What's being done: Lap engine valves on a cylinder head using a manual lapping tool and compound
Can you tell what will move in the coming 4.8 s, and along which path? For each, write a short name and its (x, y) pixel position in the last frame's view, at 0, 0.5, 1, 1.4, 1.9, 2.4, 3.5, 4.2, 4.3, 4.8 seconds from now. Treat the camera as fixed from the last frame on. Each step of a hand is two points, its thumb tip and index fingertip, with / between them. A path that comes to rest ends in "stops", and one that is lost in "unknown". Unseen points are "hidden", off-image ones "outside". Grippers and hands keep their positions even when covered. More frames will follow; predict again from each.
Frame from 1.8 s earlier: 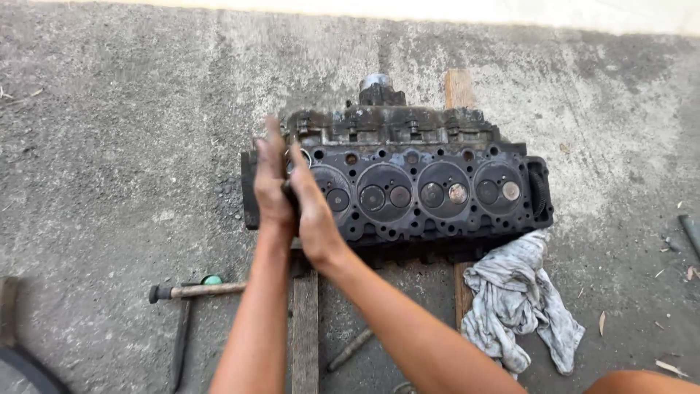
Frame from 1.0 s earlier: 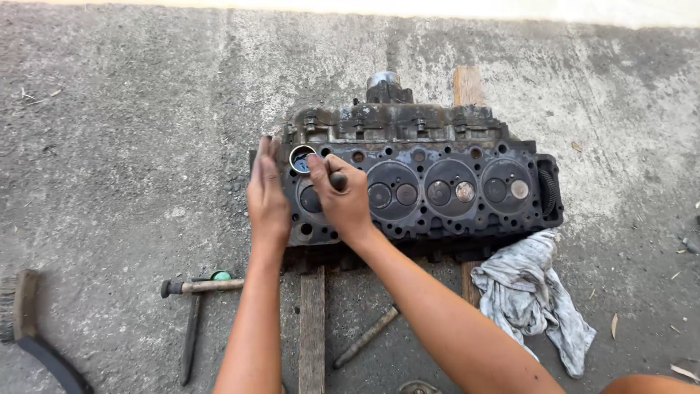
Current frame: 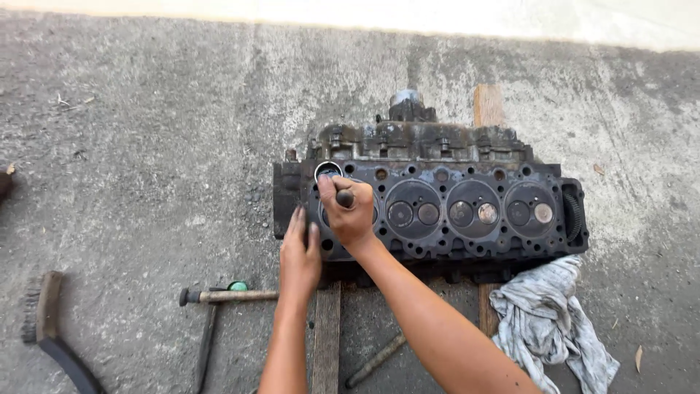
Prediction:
dark-handled valve lapping stick: (343, 201) (325, 196) (342, 184) (334, 196) (326, 200) (322, 187) (325, 192) (336, 189) (335, 191) (340, 198)
left hand: (314, 229)/(304, 208) (320, 156)/(325, 124) (320, 168)/(304, 142) (329, 242)/(323, 218) (323, 250)/(326, 223) (321, 250)/(324, 216) (314, 160)/(318, 136) (334, 174)/(331, 148) (331, 169)/(326, 139) (301, 166)/(298, 142)
right hand: (324, 176)/(338, 212) (327, 181)/(323, 146) (319, 179)/(314, 164) (315, 183)/(332, 208) (301, 187)/(320, 213) (310, 170)/(319, 196) (327, 169)/(326, 140) (323, 172)/(318, 137) (326, 171)/(317, 135) (322, 191)/(304, 165)

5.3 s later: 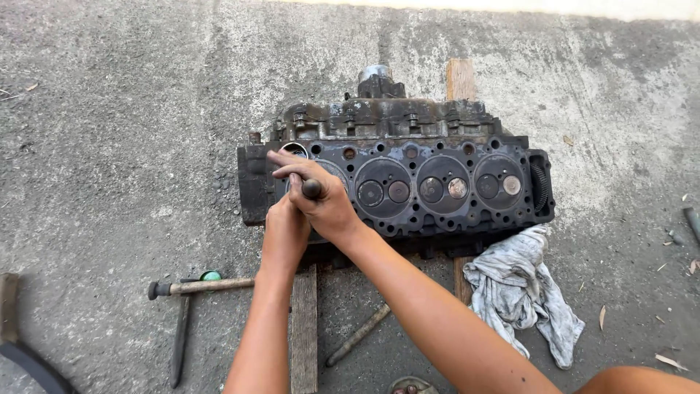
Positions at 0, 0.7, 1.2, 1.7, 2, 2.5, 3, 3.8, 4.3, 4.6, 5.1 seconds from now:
dark-handled valve lapping stick: (310, 190) (308, 186) (298, 180) (307, 183) (294, 184) (311, 170) (289, 178) (290, 175) (316, 175) (309, 171) (316, 172)
left hand: (304, 211)/(311, 193) (293, 201)/(301, 205) (292, 204)/(295, 205) (272, 150)/(280, 119) (261, 140)/(265, 106) (295, 143)/(315, 122) (268, 138)/(275, 112) (269, 146)/(280, 119) (303, 163)/(304, 139) (294, 151)/(309, 128) (308, 156)/(312, 135)
right hand: (289, 176)/(271, 175) (281, 172)/(273, 174) (275, 166)/(281, 182) (288, 179)/(297, 131) (307, 172)/(294, 144) (319, 134)/(311, 113) (296, 162)/(292, 136) (327, 123)/(321, 104) (327, 129)/(317, 111) (322, 137)/(309, 117) (328, 131)/(315, 115)

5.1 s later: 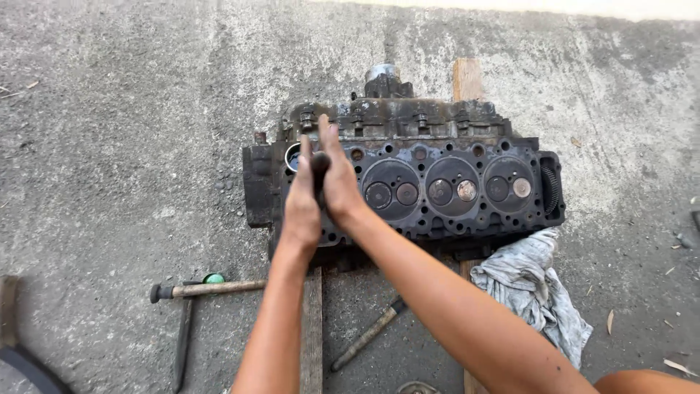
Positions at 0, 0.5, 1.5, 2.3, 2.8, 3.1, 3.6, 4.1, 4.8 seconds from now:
dark-handled valve lapping stick: (319, 171) (294, 173) (309, 174) (292, 179) (309, 174) (295, 175) (319, 168) (316, 167) (302, 181)
left hand: (312, 155)/(316, 134) (273, 141)/(276, 119) (301, 153)/(314, 135) (274, 147)/(278, 126) (286, 150)/(294, 130) (279, 142)/(286, 123) (308, 157)/(313, 136) (306, 148)/(316, 131) (303, 171)/(308, 140)
right hand: (332, 130)/(318, 113) (305, 158)/(301, 132) (329, 130)/(315, 113) (308, 159)/(299, 140) (319, 141)/(303, 124) (333, 130)/(320, 116) (332, 122)/(324, 109) (329, 123)/(317, 111) (291, 155)/(295, 113)

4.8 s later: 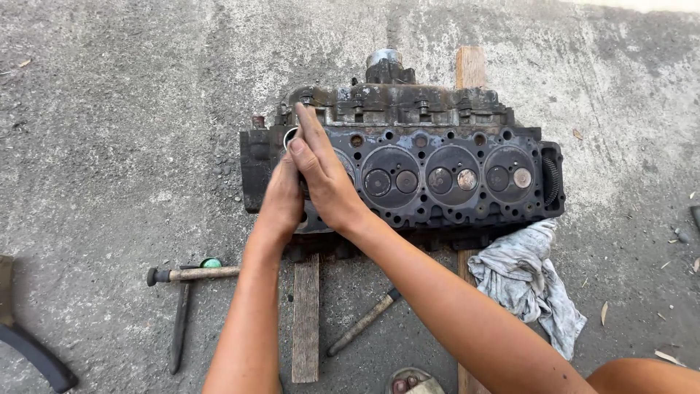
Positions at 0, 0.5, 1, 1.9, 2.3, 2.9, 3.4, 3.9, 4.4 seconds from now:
dark-handled valve lapping stick: (303, 170) (302, 172) (300, 172) (294, 168) (285, 168) (319, 157) (318, 162) (306, 172) (293, 170)
left hand: (304, 159)/(309, 129) (303, 192)/(313, 174) (296, 191)/(301, 195) (297, 197)/(310, 183) (254, 154)/(265, 122) (299, 123)/(314, 95) (256, 147)/(264, 126) (303, 192)/(305, 183) (298, 195)/(300, 192)
right hand: (291, 142)/(297, 100) (293, 146)/(288, 102) (276, 150)/(273, 120) (271, 135)/(285, 166) (272, 111)/(267, 106) (319, 109)/(313, 87) (320, 123)/(309, 172) (289, 138)/(295, 181) (243, 130)/(278, 168)

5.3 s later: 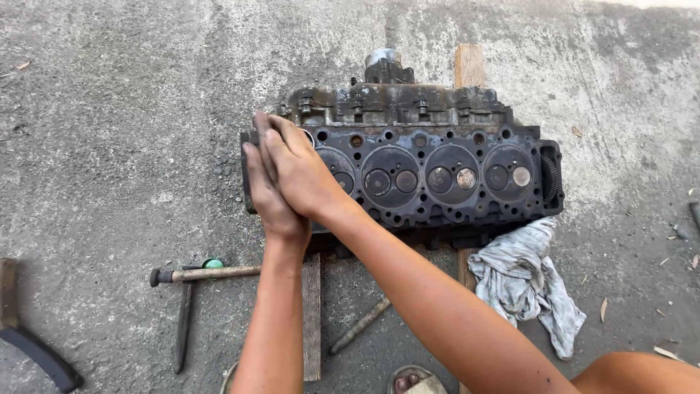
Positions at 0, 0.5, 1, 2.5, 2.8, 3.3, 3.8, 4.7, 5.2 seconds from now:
dark-handled valve lapping stick: (284, 175) (324, 156) (304, 164) (298, 186) (301, 171) (293, 155) (326, 157) (383, 305) (374, 327)
light wooden valve lapping stick: (363, 323) (363, 323) (363, 323) (363, 323) (363, 323) (363, 323) (363, 323) (307, 351) (309, 345)
left hand: (245, 146)/(266, 114) (295, 117)/(307, 86) (281, 124)/(284, 99) (309, 210)/(303, 199) (285, 156)/(281, 132) (266, 118)/(278, 89) (379, 303)/(369, 291) (280, 299)/(298, 306) (298, 269)/(305, 270)
right hand: (270, 134)/(267, 121) (331, 96)/(326, 74) (298, 135)/(281, 116) (257, 141)/(286, 143) (287, 117)/(264, 116) (296, 147)/(292, 114) (300, 143)/(306, 157) (350, 316)/(357, 315) (313, 289)/(316, 254)

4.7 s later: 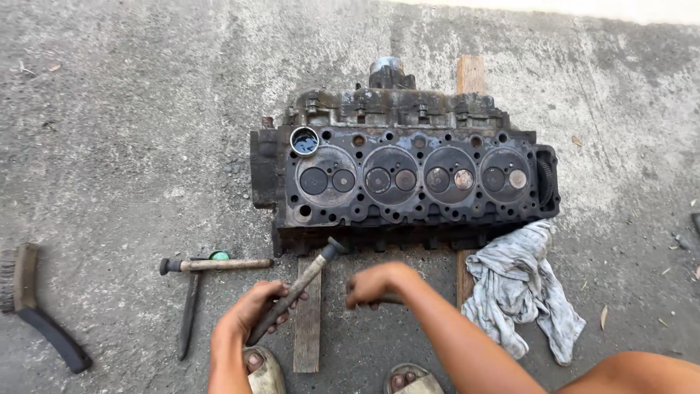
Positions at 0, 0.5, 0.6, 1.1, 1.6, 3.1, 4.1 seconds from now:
dark-handled valve lapping stick: (383, 298) (370, 311) stops
light wooden valve lapping stick: (295, 290) (302, 267) (302, 249) (319, 149) (305, 145) (299, 140) (296, 138)
left hand: (284, 288)/(301, 297) (301, 260)/(308, 261) (295, 245)/(305, 244) (310, 194)/(310, 173) (316, 193)/(312, 173) (264, 93)/(276, 68) (293, 205)/(278, 190)
right hand: (351, 308)/(358, 308) (314, 277)/(318, 242) (303, 280)/(282, 243) (316, 122)/(319, 157) (291, 135)/(304, 162) (300, 121)/(297, 89) (306, 127)/(311, 175)

